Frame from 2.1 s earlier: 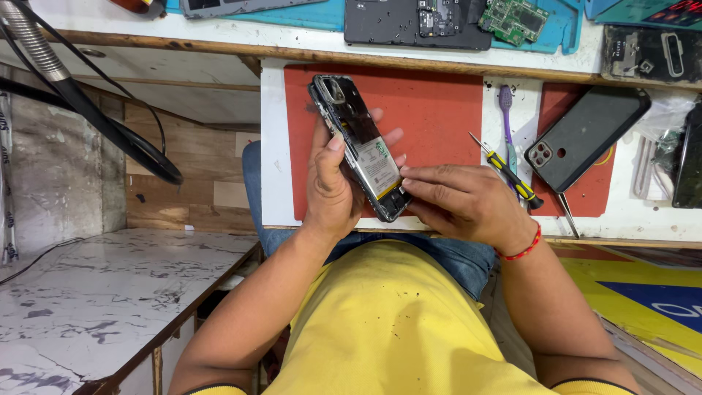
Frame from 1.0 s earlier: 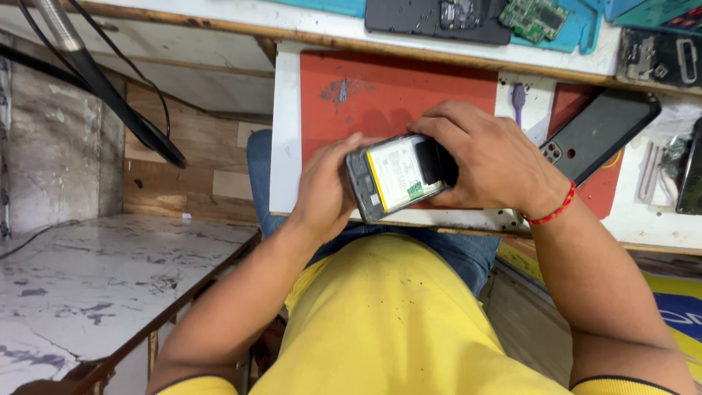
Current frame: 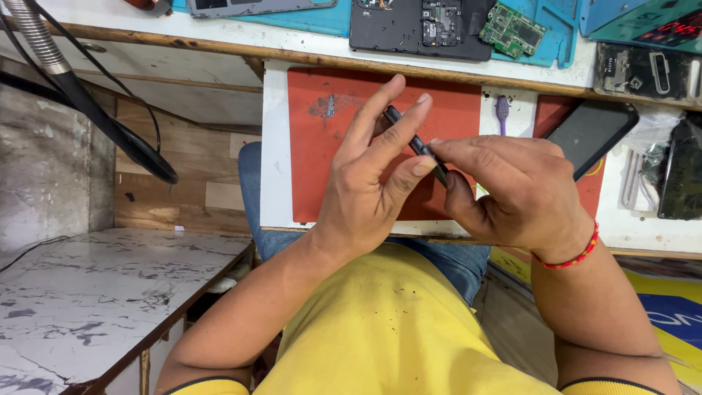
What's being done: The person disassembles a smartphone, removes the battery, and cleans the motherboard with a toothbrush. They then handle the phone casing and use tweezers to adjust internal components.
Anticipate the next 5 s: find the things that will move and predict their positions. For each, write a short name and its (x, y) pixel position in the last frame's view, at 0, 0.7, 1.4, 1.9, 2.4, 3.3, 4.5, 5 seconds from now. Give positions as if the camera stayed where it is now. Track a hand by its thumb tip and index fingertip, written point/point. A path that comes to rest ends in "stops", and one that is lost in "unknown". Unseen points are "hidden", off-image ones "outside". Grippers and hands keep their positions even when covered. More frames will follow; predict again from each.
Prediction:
smartphone body: (419, 148) (428, 132) (429, 135) (427, 153) (405, 169) (389, 174) (377, 189) (367, 185)
black phone back frame: (419, 148) (428, 132) (429, 135) (430, 151) (410, 159) (398, 156) (350, 39) hidden
white and yellow phone battery: hidden hidden hidden hidden (402, 160) (388, 177) (372, 188) (362, 185)
left hand: (425, 169)/(422, 106) (451, 157)/(440, 98) (449, 166)/(437, 100) (438, 163)/(420, 101) (380, 174)/(375, 117) (351, 183)/(315, 95) (337, 237)/(322, 132) (330, 232)/(316, 127)
right hand: (456, 168)/(439, 145) (450, 161)/(449, 132) (452, 152)/(453, 131) (443, 174)/(446, 138) (448, 217)/(449, 126) (448, 210)/(411, 120) (408, 89)/(403, 24) unknown

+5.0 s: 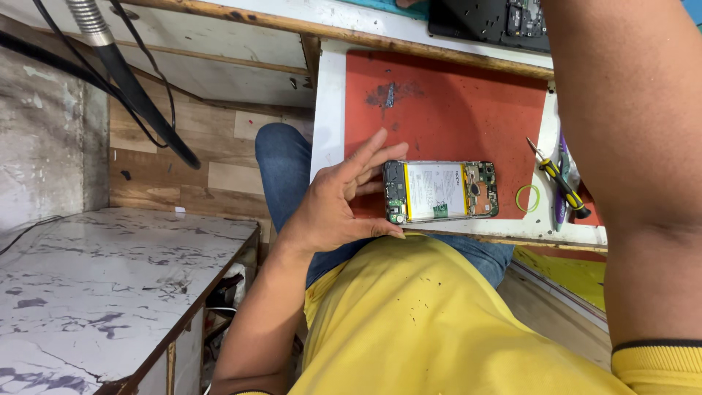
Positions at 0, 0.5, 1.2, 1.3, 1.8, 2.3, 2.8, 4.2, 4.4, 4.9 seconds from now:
smartphone body: (440, 191) (454, 184) (478, 194) (469, 198) (480, 200) (479, 200) (491, 239) (491, 210) (494, 210) (473, 173)
white and yellow phone battery: (434, 191) (446, 184) hidden hidden hidden hidden (486, 256) (486, 228) (487, 227) (477, 197)
left hand: (397, 239)/(384, 128) (399, 217)/(409, 145) (432, 214)/(435, 193) (431, 216)/(430, 195) (446, 232)/(447, 216) (437, 229)/(435, 213) (476, 242)/(470, 239) (473, 225)/(472, 212) (479, 224)/(478, 208) (464, 196)/(462, 176)

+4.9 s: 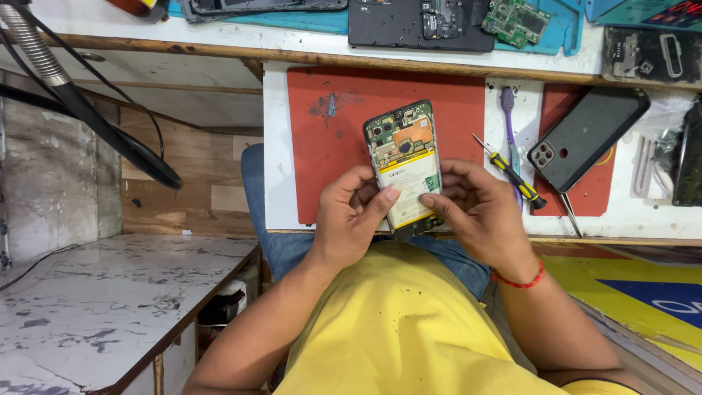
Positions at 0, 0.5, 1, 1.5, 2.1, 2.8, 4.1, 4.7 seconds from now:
smartphone body: (405, 169) (376, 178) (375, 169) (382, 171) (387, 148) (362, 147) (381, 160) (362, 154)
white and yellow phone battery: (411, 191) (388, 194) (383, 187) (390, 188) (393, 175) (459, 143) hidden (439, 128)
left hand: (392, 190)/(395, 172) (366, 184)/(408, 147) (344, 165)/(397, 134) (352, 171)/(413, 138) (350, 128)/(412, 128) (290, 119)/(395, 114) (338, 122)/(399, 122) (313, 133)/(375, 105)
right hand: (429, 199)/(431, 169) (404, 186)/(412, 176) (397, 194)/(410, 174) (407, 177)/(412, 163) (413, 175)/(430, 184) (461, 150)/(489, 136) (377, 149)/(378, 142) (376, 214)/(379, 178)

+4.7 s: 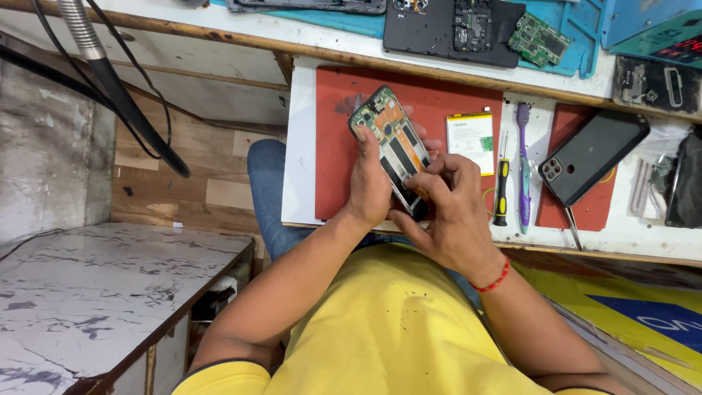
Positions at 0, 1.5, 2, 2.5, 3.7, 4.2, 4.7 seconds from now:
white and yellow phone battery: (469, 143) (469, 143) (469, 143) (469, 143) (482, 131) (480, 130) (423, 165)
yellow and black screwdriver: (501, 184) (501, 184) (501, 184) (501, 184) (605, 102) (572, 118) (620, 198)
left hand: (352, 129)/(408, 108) (421, 146)/(429, 128) (422, 144)/(432, 131) (443, 154)/(440, 130) (462, 173)/(470, 147) (467, 172)/(468, 164) (442, 189)/(431, 151)

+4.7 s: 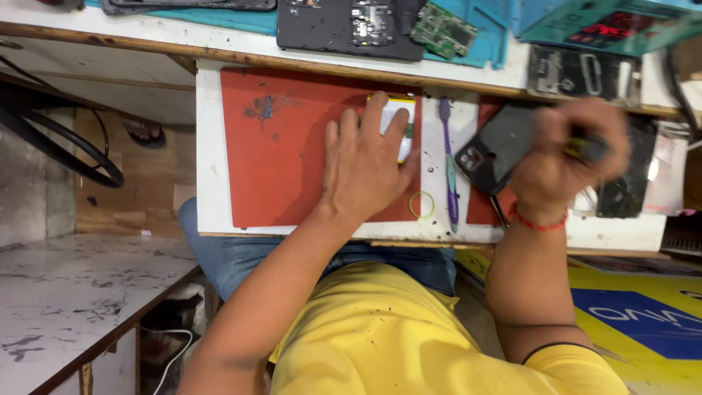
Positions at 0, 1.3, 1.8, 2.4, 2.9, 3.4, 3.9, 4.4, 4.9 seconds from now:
white and yellow phone battery: (392, 128) (378, 102) (375, 105) (378, 108) (370, 95) (344, 70) (348, 65) stops
yellow and black screwdriver: (581, 147) (528, 157) (534, 186) (544, 225) stops
purple and teal toothbrush: (450, 165) (450, 165) (493, 124) (520, 154) outside (573, 32) (434, 141) (431, 152) (428, 151)
green circuit board: (444, 31) (444, 31) (444, 31) (444, 31) (444, 31) (502, 56) (388, 130) stops
left hand: (412, 156)/(402, 113) (373, 134)/(367, 109) (371, 135)/(362, 114) (372, 141)/(365, 117) (364, 127)/(357, 86) (337, 100)/(330, 63) (391, 153)/(379, 107) (390, 148)/(371, 97) (381, 150)/(375, 102)
right hand: (557, 114)/(562, 120) (499, 163)/(524, 158) (484, 190)/(494, 183) (532, 183)/(533, 173) (536, 51)/(562, 21) (492, 83)/(517, 55) (444, 169)/(438, 137) (437, 181)/(425, 141) (446, 189)/(425, 142)

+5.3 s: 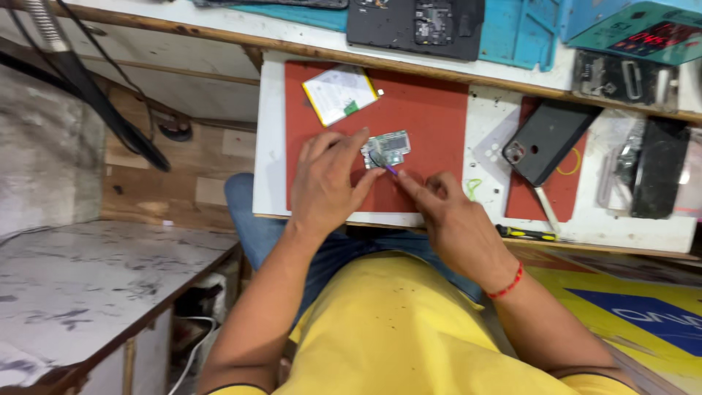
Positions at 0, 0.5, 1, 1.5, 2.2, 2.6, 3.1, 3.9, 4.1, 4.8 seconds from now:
purple and teal toothbrush: (406, 182) (422, 183) (424, 170) (392, 167) (410, 189) (405, 186) (415, 177) (422, 178) (421, 176) (427, 160)
right hand: (438, 213)/(412, 169) (441, 205)/(418, 168) (429, 202)/(408, 168) (424, 204)/(395, 167) (431, 208)/(408, 171) (436, 210)/(413, 168) (439, 201)/(416, 161) (439, 206)/(416, 167) (431, 208)/(408, 171) (433, 204)/(412, 166)

